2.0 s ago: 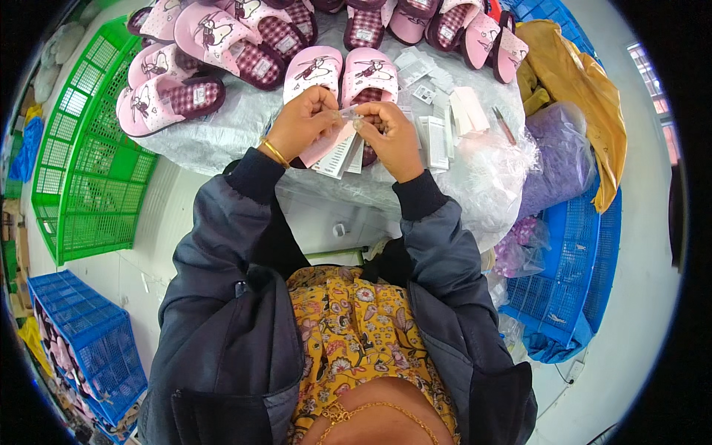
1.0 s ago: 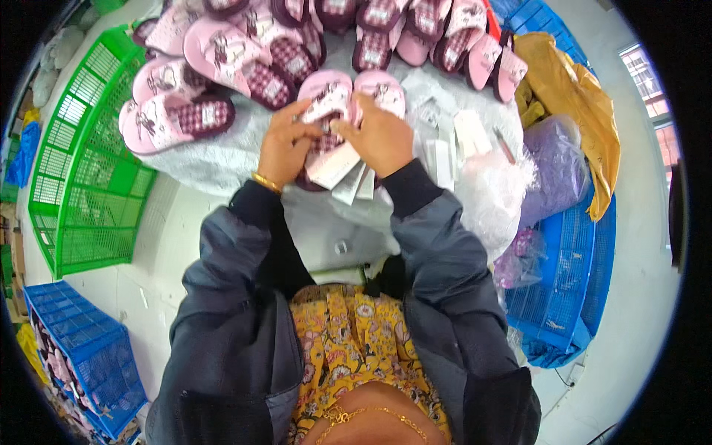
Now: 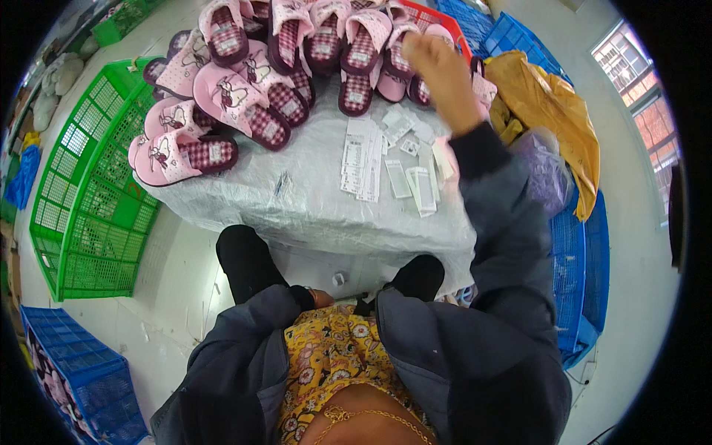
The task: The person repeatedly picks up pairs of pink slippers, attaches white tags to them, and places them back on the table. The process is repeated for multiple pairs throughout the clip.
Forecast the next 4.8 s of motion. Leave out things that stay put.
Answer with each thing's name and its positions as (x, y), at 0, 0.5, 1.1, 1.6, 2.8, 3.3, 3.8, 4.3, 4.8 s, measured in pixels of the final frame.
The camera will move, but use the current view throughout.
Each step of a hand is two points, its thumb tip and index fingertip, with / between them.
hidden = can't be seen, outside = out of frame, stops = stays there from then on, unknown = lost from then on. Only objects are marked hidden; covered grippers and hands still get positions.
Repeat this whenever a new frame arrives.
pair of pink slippers: (226, 31) (226, 31) (226, 31) (226, 20) (244, 23) (352, 131) (338, 156) (361, 142) (372, 149)
left hand: (326, 308)/(327, 304) (324, 334)/(325, 334) (331, 284)/(328, 282) (236, 38)/(246, 26) (231, 5)/outside (337, 111)/(348, 107) (327, 147)/(337, 146) (360, 195)/(380, 177) (373, 206)/(387, 186)
right hand: (409, 46)/(410, 43) (368, 288)/(366, 285) (374, 269)/(374, 266) (377, 263)/(375, 260) (375, 263)/(378, 252) (377, 275)/(375, 272) (430, 284)/(424, 254) (463, 166)/(474, 165) (452, 171)/(468, 158)

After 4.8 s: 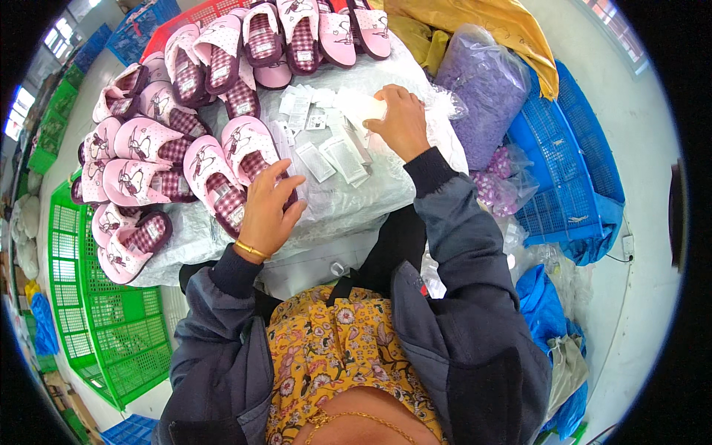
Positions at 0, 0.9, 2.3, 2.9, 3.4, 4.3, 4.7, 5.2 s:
pink paper tag: hidden (356, 114) (352, 77) (426, 146) (424, 142) (408, 171) (404, 178) (401, 185)
left hand: (298, 203)/(300, 179) (319, 92)/(323, 94) (330, 81)/(332, 84) (414, 136)/(411, 139) (411, 133)/(409, 135) (393, 176)/(392, 172) (389, 184)/(389, 177) (385, 192)/(388, 182)
right hand: (371, 121)/(380, 98) (365, 99)/(377, 108) (408, 163)/(404, 155) (392, 210)/(386, 202) (365, 226)/(357, 217) (404, 183)/(412, 167) (400, 188)/(406, 174) (401, 194)/(402, 180)

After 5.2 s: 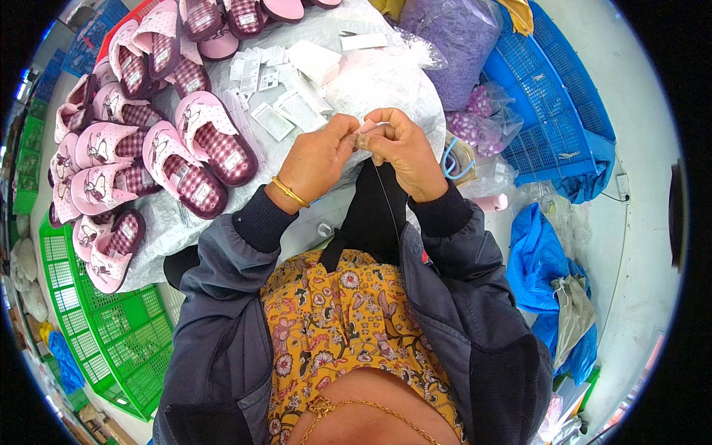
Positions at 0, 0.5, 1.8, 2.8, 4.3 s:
pink paper tag: (366, 129) (348, 167) (325, 217) (332, 214) (319, 217)
thin plastic tag string: (386, 200) (379, 207) (313, 192) (322, 195) (320, 198)
left hand: (349, 139)/(352, 129) (344, 164)/(347, 166) (252, 152)/(246, 128) (239, 107)/(239, 103) (269, 192)/(275, 202)
right hand: (366, 139)/(366, 123) (354, 169)/(356, 159) (315, 193)/(309, 184) (322, 193)/(318, 185) (321, 199)/(317, 191)

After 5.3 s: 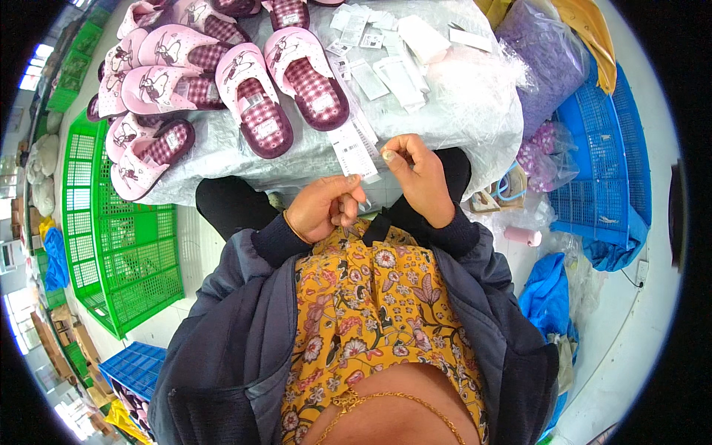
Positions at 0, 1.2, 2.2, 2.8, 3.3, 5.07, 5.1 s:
white barcode tag: (352, 154) (394, 133) (390, 172) (388, 171) (380, 181) stops
left hand: (354, 176)/(360, 199) (381, 183)/(385, 172) (383, 184)/(384, 167) (368, 166)/(374, 168) (387, 166)/(381, 167) stops
right hand: (387, 157)/(389, 151) (402, 175)/(409, 165) (422, 154)/(424, 148) (413, 150)/(415, 143) (402, 156)/(402, 149) (392, 171)/(389, 163) (391, 172)/(389, 164)

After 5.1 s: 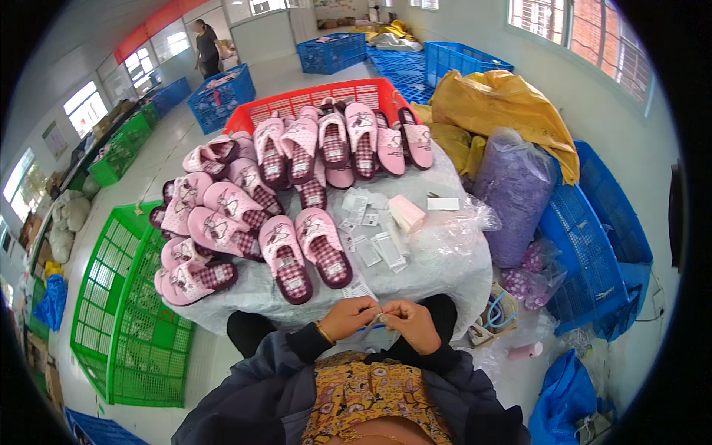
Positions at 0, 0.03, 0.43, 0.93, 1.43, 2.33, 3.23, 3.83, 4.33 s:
pink paper tag: hidden hidden hidden hidden (397, 318) (396, 303) (386, 300) stops
thin plastic tag string: hidden hidden (379, 317) (389, 318) (402, 307) (393, 289) (380, 280) stops
white barcode tag: (373, 323) (373, 324) (372, 324) (374, 322) (404, 332) (383, 319) (375, 318) stops
white and grey rectangular tag: (367, 251) (367, 251) (367, 251) (367, 251) (362, 253) (378, 231) (398, 252) stops
left hand: (376, 311)/(376, 314) (376, 312)/(376, 314) (373, 311)/(371, 310) (366, 254)/(363, 239) (352, 250)/(359, 231) (357, 236)/(361, 234) (373, 268)/(378, 258) stops
right hand: (383, 316)/(381, 311) (382, 317)/(381, 312) (385, 321)/(388, 311) (392, 315)/(392, 311) (403, 308)/(403, 305) (393, 283)/(399, 271) (380, 281)/(393, 269) stops

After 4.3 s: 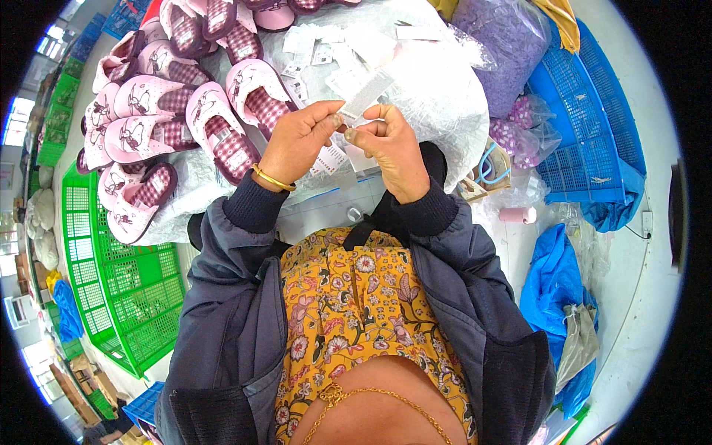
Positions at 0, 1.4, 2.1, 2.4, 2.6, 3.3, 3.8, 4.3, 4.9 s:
pink paper tag: (360, 159) (380, 183) (382, 166) (375, 149) (367, 150) (369, 167) (359, 183) (302, 218) (290, 201)
thin plastic tag string: (347, 132) (373, 158) (380, 147) (364, 116) (361, 120) (363, 146) (353, 157) (328, 223) (284, 150)
white barcode tag: (347, 182) (395, 200) (396, 177) (367, 174) (372, 154) (372, 171) (370, 190) (304, 222) (285, 209)
white and grey rectangular tag: (367, 95) (380, 190) (384, 162) (379, 147) (366, 147) (364, 166) (344, 180) (290, 218) (285, 195)
small white tag: hidden hidden (330, 46) (350, 95) (357, 106) (359, 144) (348, 174) (293, 203) (282, 193)
left hand: (337, 121)/(343, 107) (329, 83)/(340, 67) (323, 52)/(314, 49) (343, 103)/(338, 97) (348, 114)/(341, 109) (355, 137)/(358, 135) (343, 152)/(344, 150) (239, 128)/(243, 117) (257, 109)/(257, 105)
right hand: (351, 134)/(363, 117) (374, 160)/(372, 157) (382, 149)/(384, 135) (366, 123)/(375, 99) (364, 125)/(371, 100) (363, 148)/(365, 142) (354, 163)/(355, 151) (340, 236)/(341, 227) (272, 123)/(279, 105)

